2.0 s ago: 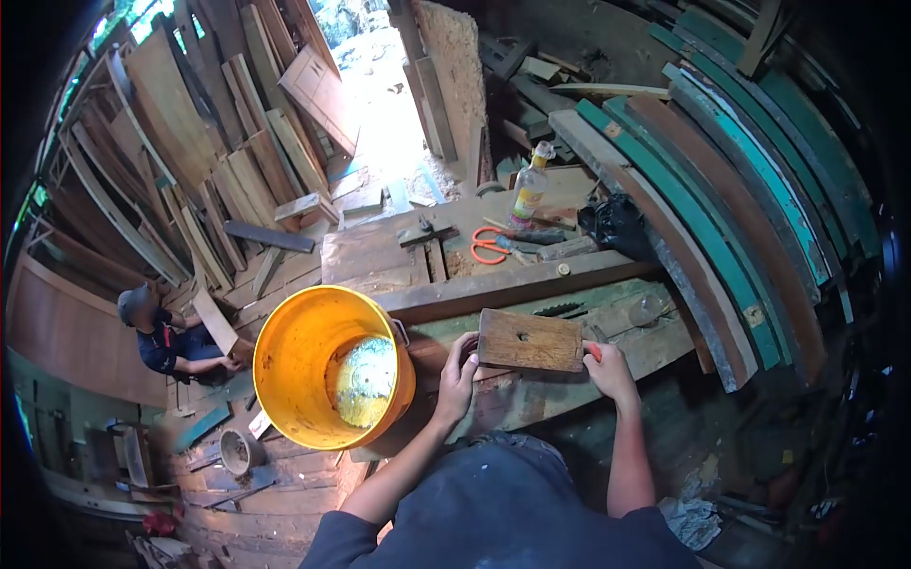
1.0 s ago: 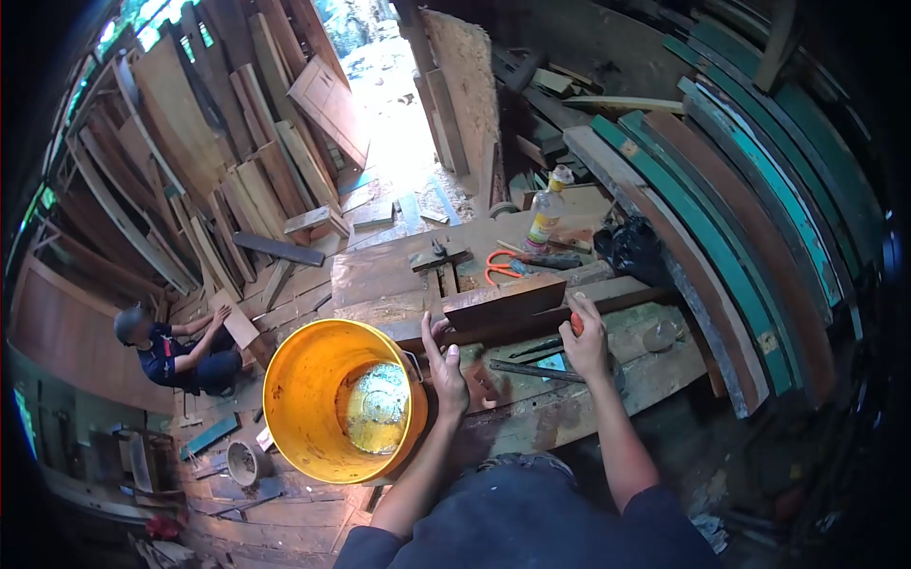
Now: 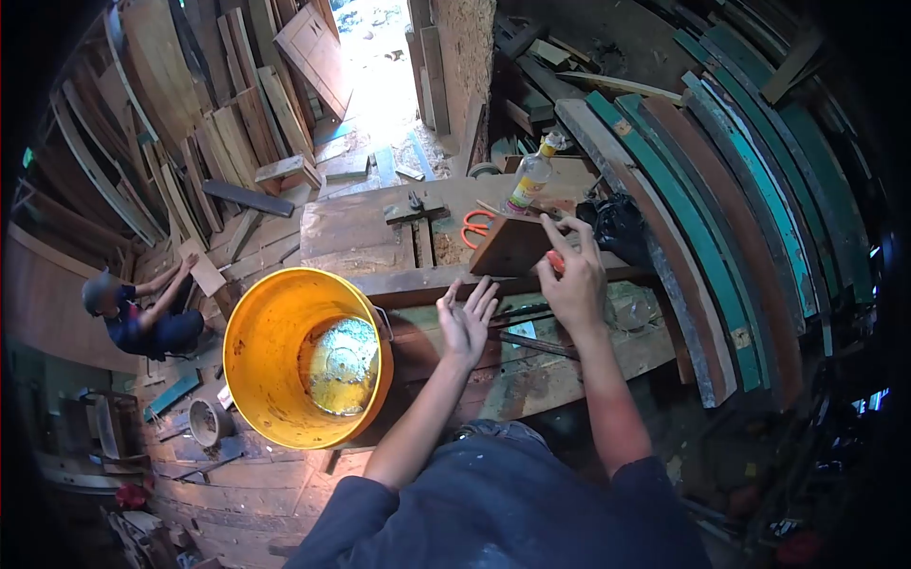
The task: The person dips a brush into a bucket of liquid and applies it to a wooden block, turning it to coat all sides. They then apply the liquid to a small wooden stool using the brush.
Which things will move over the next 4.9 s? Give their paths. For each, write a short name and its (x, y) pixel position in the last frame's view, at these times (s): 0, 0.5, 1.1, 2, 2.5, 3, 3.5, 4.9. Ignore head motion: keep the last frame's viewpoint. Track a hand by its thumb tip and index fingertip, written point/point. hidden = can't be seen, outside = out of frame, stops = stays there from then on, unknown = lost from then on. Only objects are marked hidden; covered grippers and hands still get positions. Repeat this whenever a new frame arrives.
paintbrush with orange-tipped handle: (555, 263) (542, 262) (551, 254) (595, 359) (571, 361) (418, 380) (408, 384) (381, 384)
yellow plastic bucket: (307, 358) (307, 358) (307, 358) (307, 358) (332, 362) (400, 379) (343, 393) (357, 401)
left hand: (450, 291)/(464, 279) (440, 356)/(450, 340) (447, 351)/(456, 336) (394, 457)/(400, 438) (263, 349)/(224, 323) (314, 346)/(293, 312) (268, 376)/(240, 341) (304, 405)/(286, 376)
right hand: (546, 262)/(545, 218) (535, 264)/(536, 214) (546, 256)/(540, 212) (600, 351)/(592, 352) (614, 346)/(587, 351) (472, 394)/(459, 372) (443, 402)/(433, 382) (389, 410)/(388, 400)

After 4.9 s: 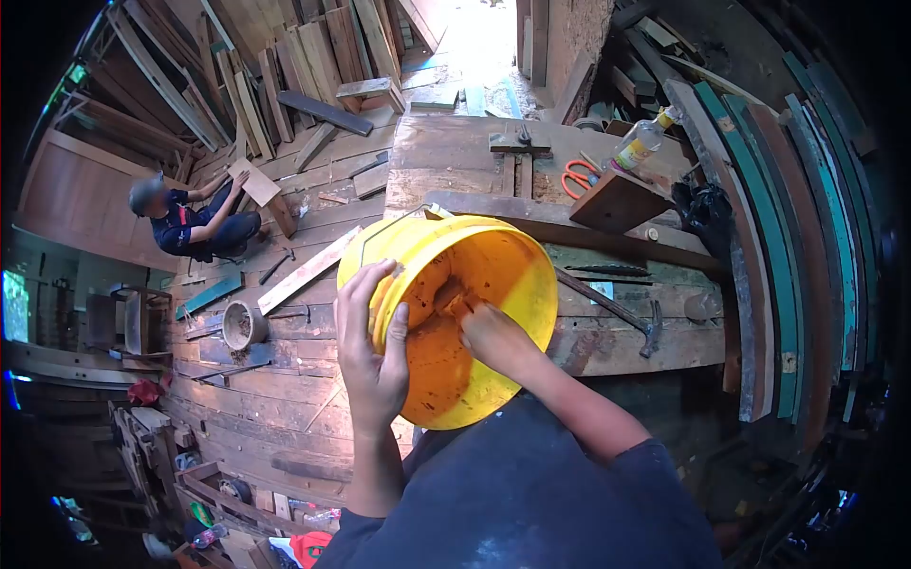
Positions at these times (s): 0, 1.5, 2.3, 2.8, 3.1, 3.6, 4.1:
paintbrush with orange-tipped handle: (461, 307) (438, 333) (457, 310) (438, 339) (490, 347) (468, 325) hidden
yellow plastic bucket: (450, 316) (467, 310) (474, 320) (472, 331) (456, 322) (437, 321) (441, 324)
left hand: (401, 307)/(388, 269) (401, 290)/(393, 256) (410, 298)/(404, 263) (420, 311)/(417, 276) (407, 310)/(404, 280) (405, 305)/(400, 277) (446, 330)/(442, 296)
right hand: (464, 336)/(464, 327) (446, 348)/(445, 345) (452, 335)/(452, 330) (428, 347)/(428, 336) (476, 360)/(474, 346) (462, 336)/(469, 320) (450, 335)/(450, 315)

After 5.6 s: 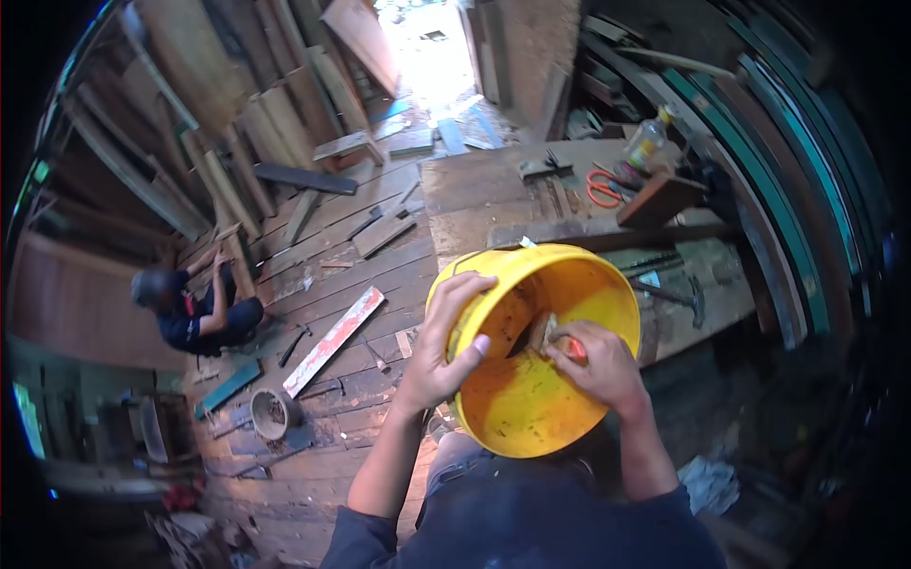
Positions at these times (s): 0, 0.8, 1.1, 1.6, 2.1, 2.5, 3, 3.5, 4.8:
paintbrush with orange-tipped handle: (555, 339) (353, 340) (329, 271) (301, 218) (264, 169) (270, 147) (294, 164) hidden (373, 141)
yellow plastic bucket: (532, 346) (313, 314) (302, 250) (278, 184) (258, 163) (260, 151) (273, 166) (279, 172) (367, 144)
small wooden stool: (346, 148) (346, 148) (346, 148) (346, 148) (346, 148) (346, 148) (341, 151) (349, 154) (404, 110)
left hand: (488, 345)/(487, 284) (288, 357)/(256, 313) (273, 290)/(241, 265) (239, 217)/(213, 203) (229, 182)/(214, 176) (233, 161)/(214, 161) (251, 154)/(232, 163) (259, 157)/(244, 161) (345, 144)/(340, 141)
right hand: (553, 351)/(562, 338) (346, 357)/(357, 342) (323, 286)/(331, 277) (292, 231)/(302, 229) (279, 134)/(281, 131) (326, 135)/(328, 126) (344, 154)/(342, 136) (354, 151)/(345, 137) (408, 112)/(402, 95)

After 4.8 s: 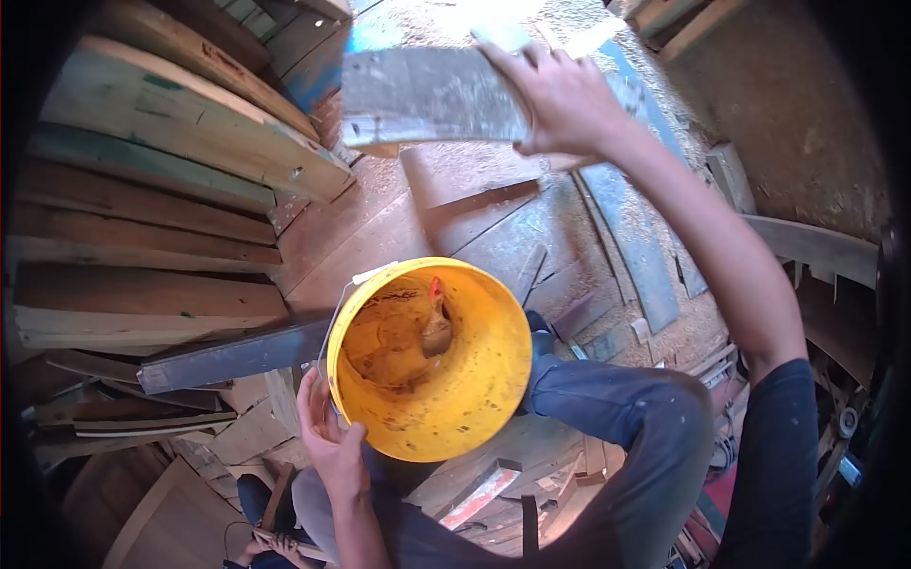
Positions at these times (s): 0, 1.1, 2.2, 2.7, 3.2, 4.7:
paintbrush with orange-tipped handle: (437, 321) (420, 266) (472, 283) (471, 176) (347, 105) (307, 119)
yellow plastic bucket: (428, 358) (432, 313) (417, 298) (403, 302) (409, 312) (426, 309)
small wooden stool: (484, 102) (439, 104) stops
left hand: (363, 422)/(310, 372) (387, 332)/(308, 288) (370, 309)/(308, 259) (362, 311)/(304, 261) (379, 322)/(320, 263) (408, 319)/(346, 251)
right hand: (524, 130)/(482, 42) (430, 271)/(428, 264) (494, 281)/(501, 265) (531, 108)/(521, 122) (360, 59)/(371, 76) (294, 90)/(326, 82)

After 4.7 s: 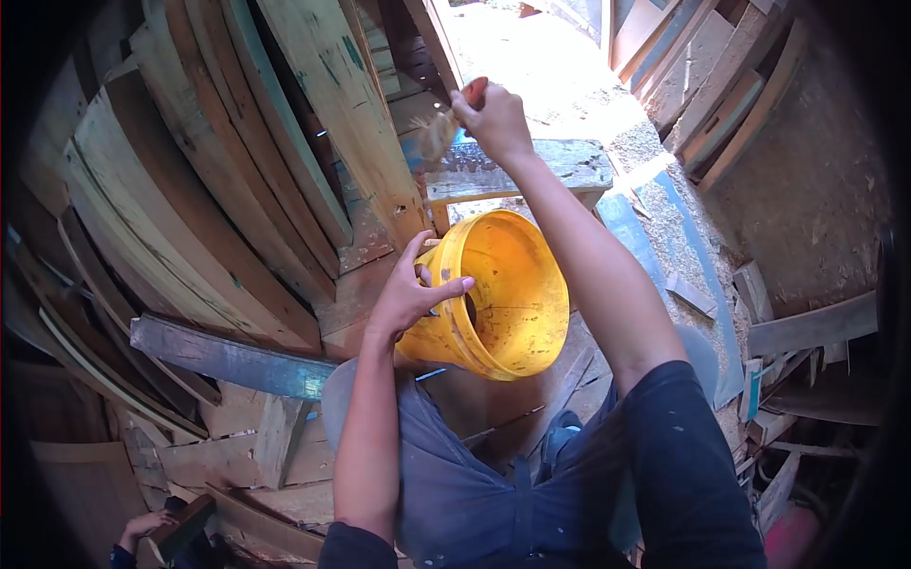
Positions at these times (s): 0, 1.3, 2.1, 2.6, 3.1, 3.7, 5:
paintbrush with orange-tipped handle: (451, 118) (493, 137) (532, 142) (437, 150) (614, 148) (438, 131) (440, 153)
yellow plastic bucket: (484, 296) (487, 294) (489, 289) (493, 295) (484, 293) (474, 309) (475, 322)
left hand: (473, 284)/(429, 236) (469, 277)/(430, 230) (457, 271)/(413, 228) (463, 272)/(424, 225) (458, 275)/(423, 229) (487, 314)/(445, 256) (534, 307)/(488, 246)
right hand: (455, 93)/(470, 103) (479, 109)/(487, 106) (539, 117)/(546, 126) (437, 141)/(452, 142) (625, 124)/(624, 137) (446, 119)/(458, 121) (438, 145)/(453, 145)

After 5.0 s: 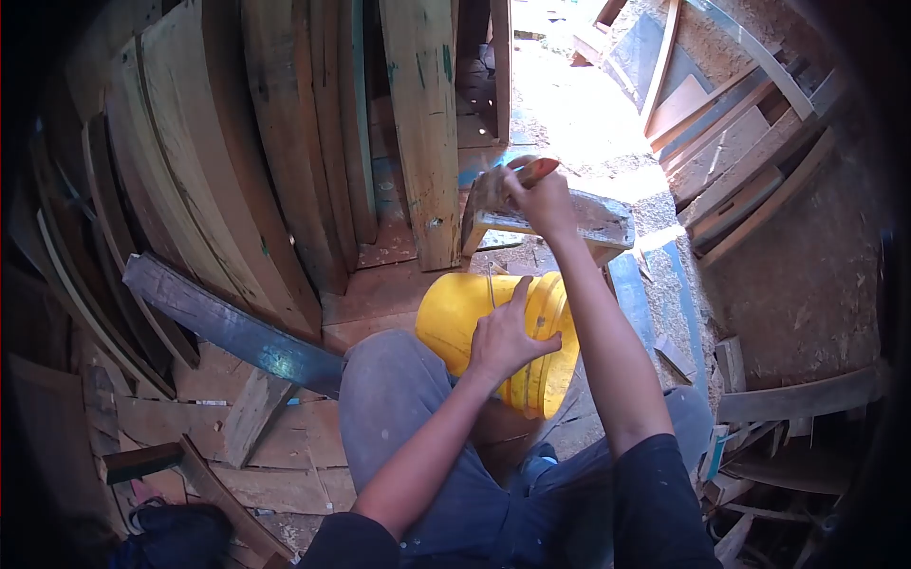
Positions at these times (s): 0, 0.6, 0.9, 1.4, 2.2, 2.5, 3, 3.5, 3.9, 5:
paintbrush with orange-tipped handle: (505, 182) (527, 187) (522, 197) (496, 189) (576, 210) (518, 199) (592, 210) (527, 154) (641, 203) (613, 197)
yellow plastic bucket: (501, 341) (497, 336) (503, 335) (504, 336) (504, 331) (514, 331) (521, 328) (522, 331) (519, 331) (514, 321)
left hand: (558, 338)/(526, 276) (538, 331)/(504, 275) (541, 335)/(511, 279) (542, 328)/(514, 269) (538, 319)/(513, 268) (540, 321)/(516, 268) (535, 320)/(505, 260) (523, 323)/(493, 260) (513, 325)/(472, 259) (488, 309)/(451, 254)
right hand: (507, 175)/(518, 178) (520, 199)/(516, 187) (520, 202)/(519, 190) (497, 198)/(497, 187) (569, 204)/(574, 204) (522, 199)/(528, 204) (586, 204)/(592, 208) (528, 162)/(541, 180) (638, 192)/(644, 189) (614, 189)/(621, 197)

